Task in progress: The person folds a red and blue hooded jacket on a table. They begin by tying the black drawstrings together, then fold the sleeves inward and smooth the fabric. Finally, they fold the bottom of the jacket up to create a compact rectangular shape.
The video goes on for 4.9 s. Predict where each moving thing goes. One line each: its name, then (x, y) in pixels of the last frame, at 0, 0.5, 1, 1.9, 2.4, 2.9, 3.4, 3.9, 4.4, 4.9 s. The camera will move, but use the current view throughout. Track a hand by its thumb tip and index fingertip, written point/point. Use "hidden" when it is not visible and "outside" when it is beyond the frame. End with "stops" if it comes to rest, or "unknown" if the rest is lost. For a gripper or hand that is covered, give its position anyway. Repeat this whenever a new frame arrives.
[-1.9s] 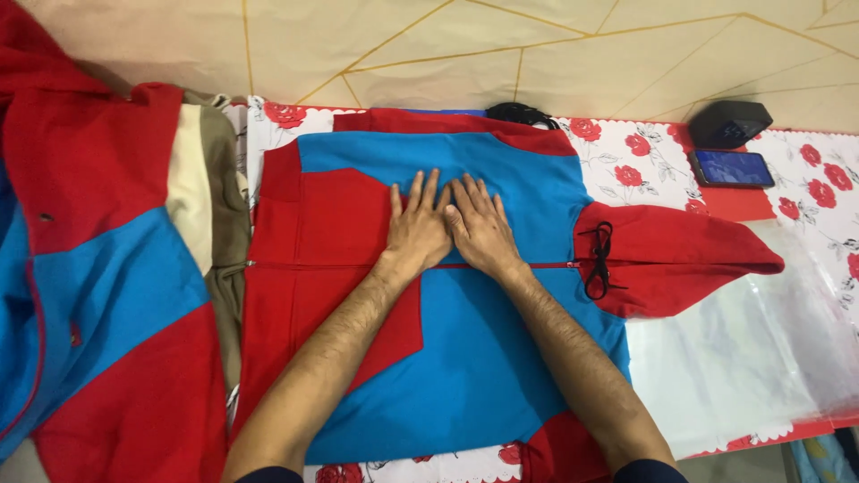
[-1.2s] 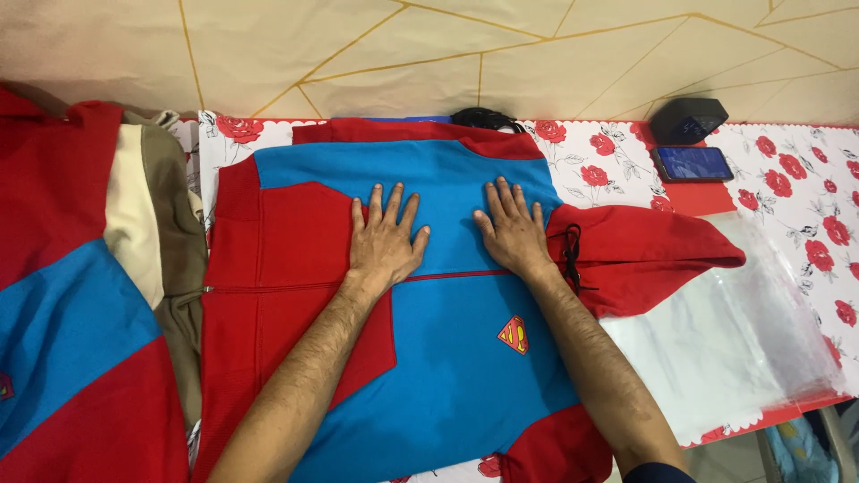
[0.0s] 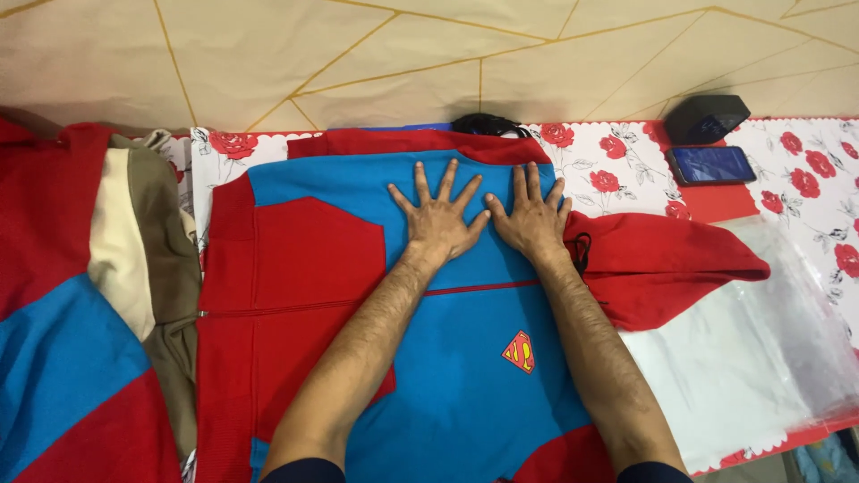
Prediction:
left hand: (486, 215)/(478, 178) (455, 215)/(451, 181) (428, 209)/(418, 173) (332, 201)/(318, 169) (295, 194)/(272, 166) (352, 220)/(340, 182) (350, 216)/(339, 183) (423, 234)/(420, 198) (433, 235)/(417, 199) (445, 255)/(445, 220)
right hand: (488, 196)/(518, 170) (445, 191)/(453, 161) (433, 191)/(437, 166) (339, 207)/(348, 173) (343, 205)/(347, 173) (353, 214)/(361, 180) (407, 182)/(423, 156) (422, 216)/(426, 187) (483, 195)/(506, 172) (452, 241)/(462, 209)

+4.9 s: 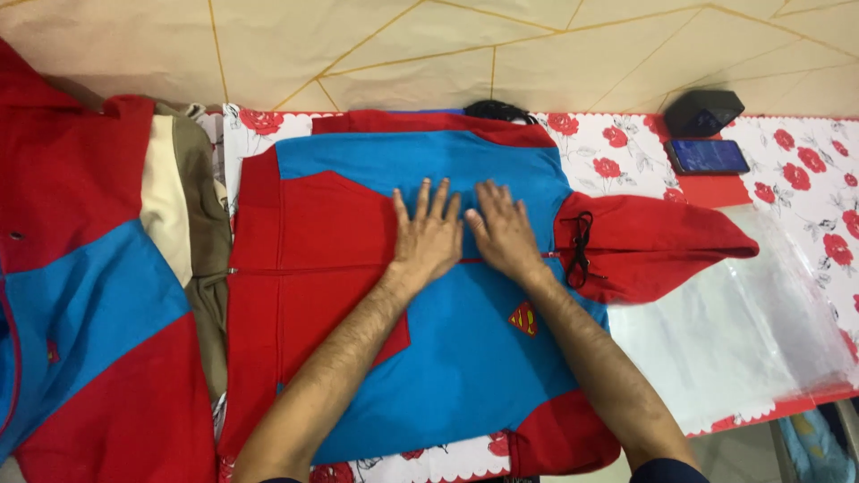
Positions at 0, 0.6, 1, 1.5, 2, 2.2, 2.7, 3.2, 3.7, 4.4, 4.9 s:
left hand: (458, 227)/(459, 195) (457, 242)/(448, 208) (378, 228)/(360, 196) (353, 225)/(331, 194) (347, 271)/(336, 235) (352, 270)/(338, 235) (356, 270)/(342, 236) (409, 272)/(412, 232) (423, 273)/(413, 236) (422, 272)/(416, 238) (494, 303)/(497, 262)
right hand: (466, 214)/(475, 186) (468, 229)/(471, 203) (468, 229)/(471, 204) (466, 227)/(471, 203) (334, 289)/(342, 247) (341, 292)/(347, 248) (381, 280)/(387, 238) (406, 266)/(410, 239) (456, 262)/(453, 231) (486, 252)/(482, 227) (497, 292)/(501, 261)

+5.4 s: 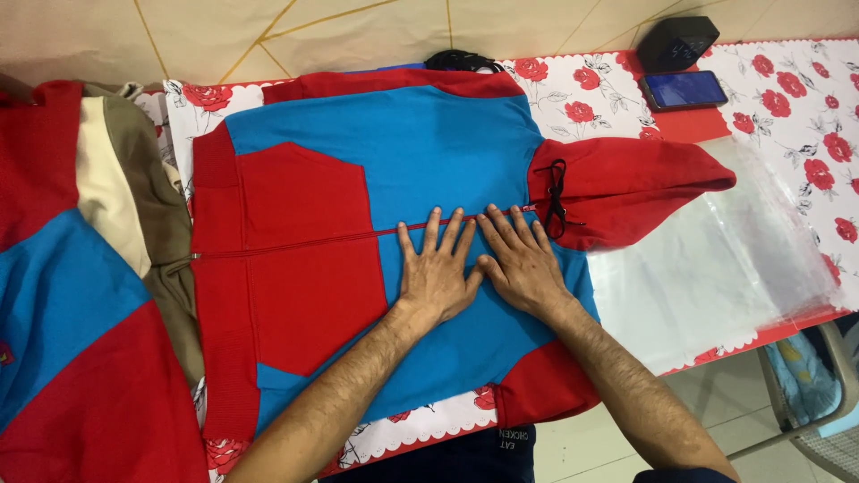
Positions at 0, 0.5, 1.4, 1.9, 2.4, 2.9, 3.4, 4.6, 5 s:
left hand: (480, 268)/(473, 222) (458, 279)/(443, 233) (400, 292)/(385, 243) (366, 305)/(355, 257) (344, 309)/(335, 263) (309, 310)/(292, 271) (310, 326)/(286, 284) (450, 318)/(442, 270) (450, 317)/(441, 272)

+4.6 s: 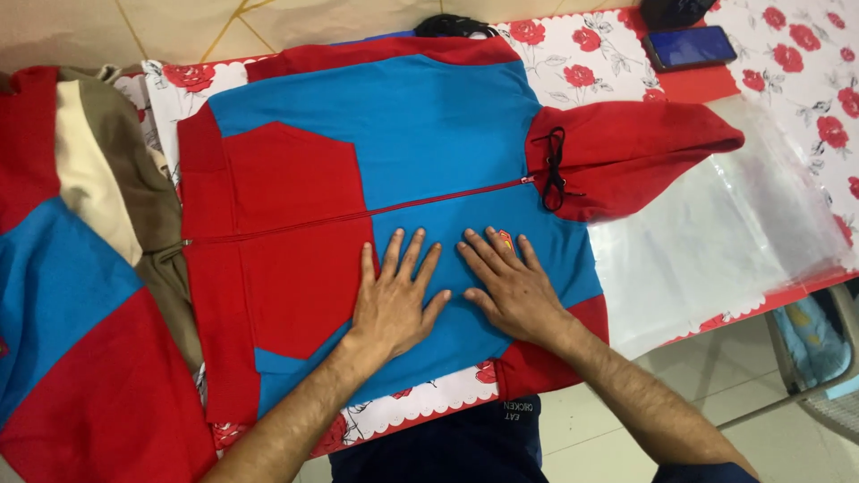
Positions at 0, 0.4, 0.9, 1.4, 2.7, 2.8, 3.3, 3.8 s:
left hand: (448, 294)/(439, 247) (448, 294)/(438, 248) (506, 300)/(500, 252) (535, 304)/(530, 259) (556, 259)/(569, 240) (585, 242)/(597, 226) (584, 230)/(587, 217) (557, 200)/(568, 189)
right hand: (460, 294)/(458, 248) (513, 270)/(506, 235) (531, 259)/(536, 227) (515, 277)/(514, 241) (591, 267)/(599, 256) (591, 270)/(594, 265) (603, 271)/(603, 274) (604, 234)/(611, 229)

